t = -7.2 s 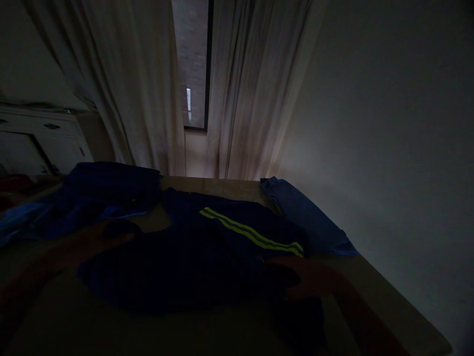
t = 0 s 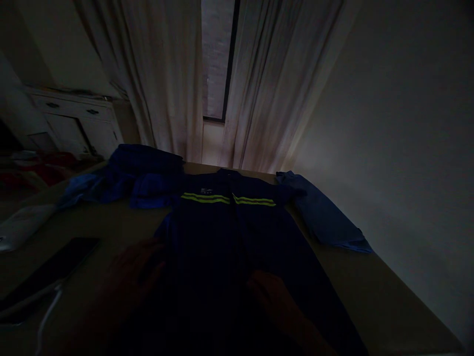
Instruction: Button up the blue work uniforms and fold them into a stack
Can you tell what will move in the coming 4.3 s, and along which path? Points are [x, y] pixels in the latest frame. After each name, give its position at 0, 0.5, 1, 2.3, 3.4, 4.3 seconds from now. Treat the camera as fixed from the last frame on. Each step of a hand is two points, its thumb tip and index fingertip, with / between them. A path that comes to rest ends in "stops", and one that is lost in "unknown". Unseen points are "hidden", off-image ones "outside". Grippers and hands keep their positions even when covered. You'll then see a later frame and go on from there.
navy work shirt with double yellow stripes: [230, 257] [222, 260] [226, 258] [231, 248] [230, 239] [230, 236]
right hand: [249, 281]/[252, 293] [249, 279]/[251, 291] [249, 288]/[249, 286] [247, 280]/[246, 286] [239, 243]/[238, 243] [238, 241]/[237, 243]

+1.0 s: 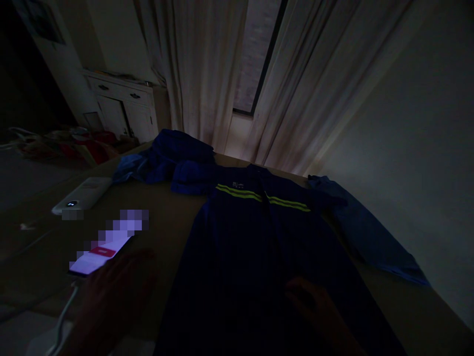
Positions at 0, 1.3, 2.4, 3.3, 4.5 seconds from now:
navy work shirt with double yellow stripes: [259, 257] [267, 248] [264, 239] [265, 236] [261, 237]
right hand: [287, 294]/[285, 292] [285, 285]/[283, 291] [274, 245]/[272, 244] [274, 243]/[272, 244] [269, 222]/[268, 217]

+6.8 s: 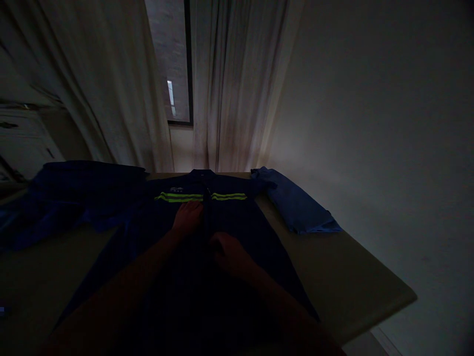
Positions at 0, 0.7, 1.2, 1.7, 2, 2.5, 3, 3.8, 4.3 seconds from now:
left hand: [202, 212]/[204, 214] [200, 275]/[201, 278] [196, 281]/[202, 285] [194, 281]/[201, 277] [193, 281]/[201, 275] [198, 281]/[202, 284] [195, 282]/[198, 281] [193, 265]/[196, 271] [200, 244]/[203, 245]
right hand: [216, 255]/[210, 247] [214, 276]/[208, 269] [216, 286]/[214, 280] [204, 278]/[204, 277] [205, 273]/[202, 278] [207, 283]/[205, 280] [203, 280]/[199, 279] [194, 253]/[205, 249] [209, 243]/[206, 240]

